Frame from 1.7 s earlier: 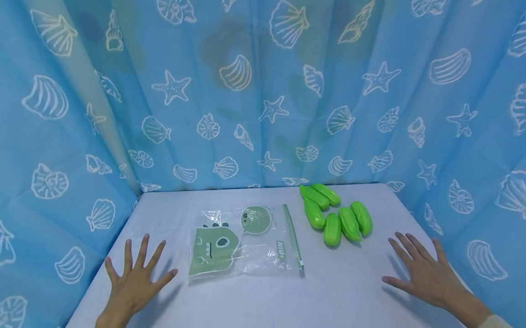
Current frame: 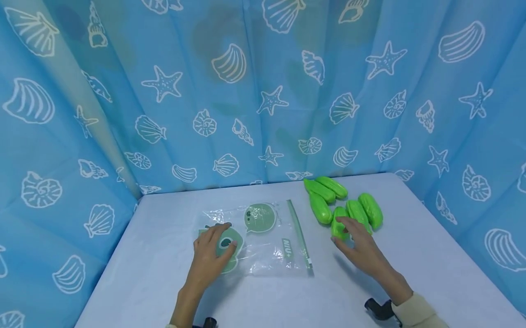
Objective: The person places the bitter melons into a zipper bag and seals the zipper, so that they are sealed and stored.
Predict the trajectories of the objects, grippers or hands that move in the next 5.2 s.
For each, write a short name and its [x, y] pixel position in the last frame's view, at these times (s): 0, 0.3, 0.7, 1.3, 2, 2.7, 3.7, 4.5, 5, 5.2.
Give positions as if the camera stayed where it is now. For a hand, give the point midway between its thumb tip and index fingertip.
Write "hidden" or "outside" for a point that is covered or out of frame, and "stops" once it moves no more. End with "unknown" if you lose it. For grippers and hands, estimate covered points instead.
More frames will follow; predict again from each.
left hand: [240, 230] [256, 229] [269, 227] [278, 226] [297, 224] [301, 226] [294, 231] [286, 222] [289, 220] [290, 218]
right hand: [336, 225] [326, 229] [315, 233] [304, 229] [301, 233] stops

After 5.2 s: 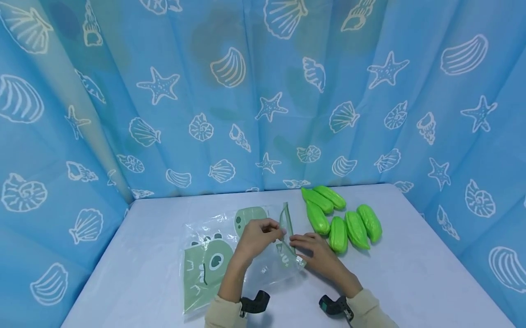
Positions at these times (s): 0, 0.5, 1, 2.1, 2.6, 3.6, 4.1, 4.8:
green bitter melon: [339, 234] [339, 234] [339, 234] [345, 233] [343, 226] [301, 230] [283, 231] [270, 239]
left hand: [286, 228] [277, 224] stops
right hand: [296, 245] [295, 246] [294, 241] [351, 236] [354, 228] [314, 229] [296, 230] [295, 222]

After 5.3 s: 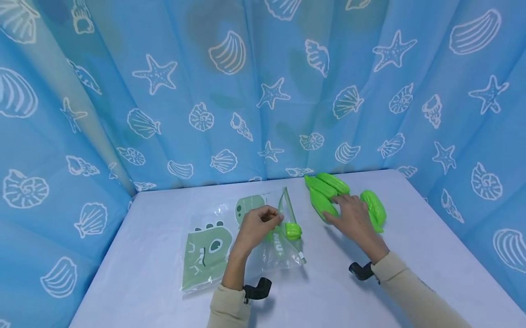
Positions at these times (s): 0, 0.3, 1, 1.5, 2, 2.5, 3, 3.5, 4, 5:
green bitter melon: [323, 206] [324, 206] [324, 204] [331, 216] [323, 236] [309, 232] [289, 234] [280, 234] [273, 235] [266, 239]
right hand: [329, 204] [330, 207] [334, 207] [346, 217] [338, 233] [322, 230] [303, 231] [293, 231] [289, 229] [315, 217]

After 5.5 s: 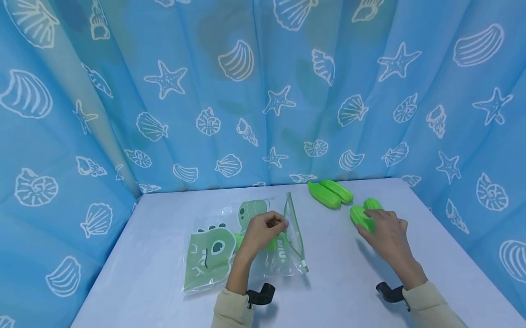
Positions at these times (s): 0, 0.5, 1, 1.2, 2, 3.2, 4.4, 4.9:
green bitter melon: [365, 221] [366, 224] [367, 223] [366, 222] [353, 226] [315, 236] [291, 238] [286, 241]
right hand: [361, 218] [369, 223] [372, 224] [372, 224] [360, 226] [323, 235] [297, 234] [293, 234]

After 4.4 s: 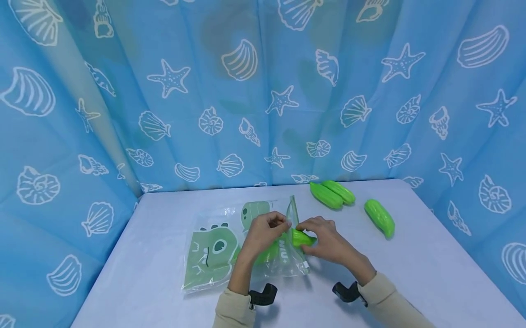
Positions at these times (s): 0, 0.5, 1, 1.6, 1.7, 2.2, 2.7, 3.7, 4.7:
green bitter melon: [293, 239] [288, 241] [285, 241] [281, 244] stops
right hand: [300, 235] [295, 235] [292, 235] [300, 232] [303, 230] [331, 222] [359, 216] [379, 217] [388, 221]

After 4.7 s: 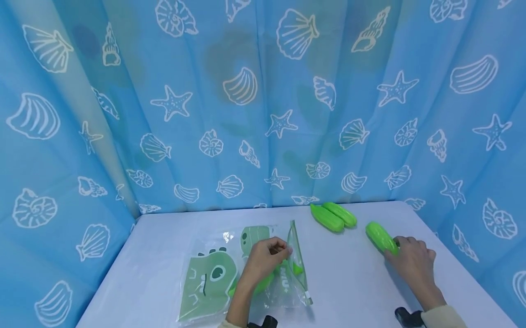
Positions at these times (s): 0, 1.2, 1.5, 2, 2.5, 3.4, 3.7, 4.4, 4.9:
green bitter melon: [382, 239] [336, 255] [322, 266] [313, 269] [303, 267] [290, 269] stops
right hand: [391, 243] [347, 256] [333, 264] [320, 266] [310, 264] [297, 263] [311, 245] [338, 220] [338, 219]

